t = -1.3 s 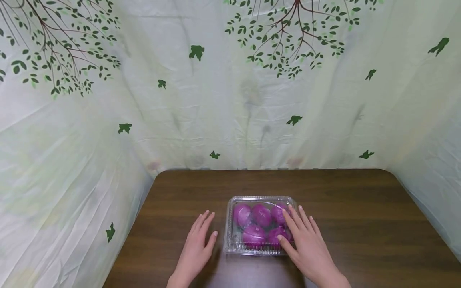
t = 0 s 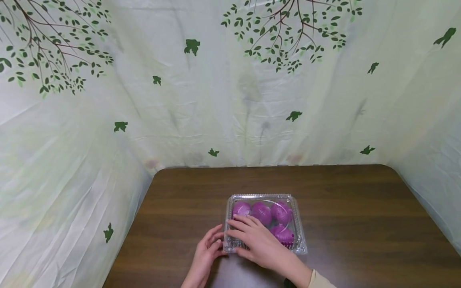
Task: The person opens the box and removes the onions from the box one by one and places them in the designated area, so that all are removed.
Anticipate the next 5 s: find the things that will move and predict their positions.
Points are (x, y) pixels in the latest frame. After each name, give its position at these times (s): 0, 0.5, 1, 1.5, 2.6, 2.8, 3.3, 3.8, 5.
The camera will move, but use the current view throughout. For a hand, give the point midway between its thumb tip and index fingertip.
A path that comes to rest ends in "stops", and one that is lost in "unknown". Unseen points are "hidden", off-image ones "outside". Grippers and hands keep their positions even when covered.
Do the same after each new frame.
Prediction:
left hand: (216, 232) (217, 238) (219, 238) (218, 238) (219, 237) (219, 237) (220, 234) (223, 228) (232, 226)
right hand: (222, 242) (217, 245) (221, 246) (221, 248) (220, 247) (219, 247) (218, 243) (218, 243) (258, 242)

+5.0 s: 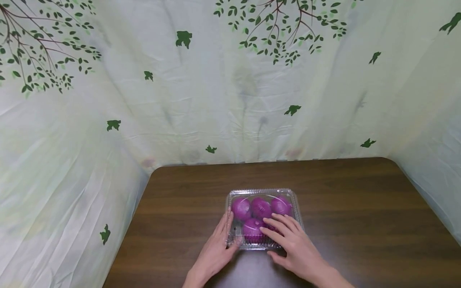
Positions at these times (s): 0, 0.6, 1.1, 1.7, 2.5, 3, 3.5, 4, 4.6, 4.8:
right hand: (256, 241) (273, 230) (276, 229) (285, 228) (292, 185) (286, 161) (283, 167) (283, 172) (282, 177) (282, 177)

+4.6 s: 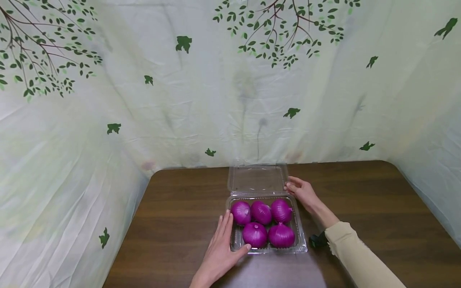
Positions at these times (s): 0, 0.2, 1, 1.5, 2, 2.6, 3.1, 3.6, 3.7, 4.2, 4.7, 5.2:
purple onion: (282, 210) (282, 210) (282, 210) (282, 210) (282, 210) (282, 210) (281, 211) (281, 211) (282, 211) (282, 206) (284, 204) (295, 203)
right hand: (281, 180) (281, 180) (287, 186) (291, 190) (282, 203) (271, 210) (272, 211) (273, 213) (273, 213) (273, 208) (275, 204) (285, 203)

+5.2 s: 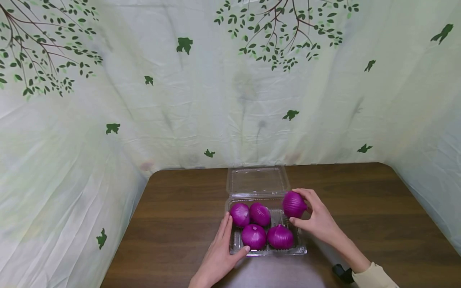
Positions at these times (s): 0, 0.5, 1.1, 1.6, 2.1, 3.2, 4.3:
purple onion: (294, 205) (308, 207) (316, 211) stops
right hand: (284, 205) (296, 205) (307, 209) (309, 208) (309, 210) (311, 211) (278, 229)

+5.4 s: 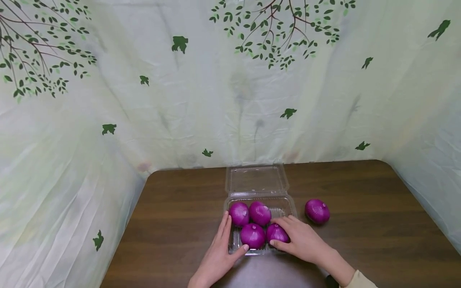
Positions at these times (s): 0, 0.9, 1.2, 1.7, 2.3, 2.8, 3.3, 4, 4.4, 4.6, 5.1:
purple onion: (279, 235) (281, 225) (285, 222) (298, 217) (317, 212) (335, 207) (346, 204) (345, 207) (343, 209) stops
right hand: (264, 231) (269, 217) (273, 215) (286, 213) (305, 208) (325, 201) (334, 198) (332, 202) stops

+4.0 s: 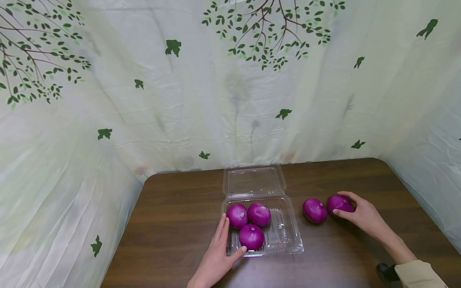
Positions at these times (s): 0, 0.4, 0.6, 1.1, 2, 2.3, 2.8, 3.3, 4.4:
right hand: (329, 201) (330, 204) (330, 204) (332, 201) (296, 209) (285, 213) (265, 214) (253, 213) (250, 214)

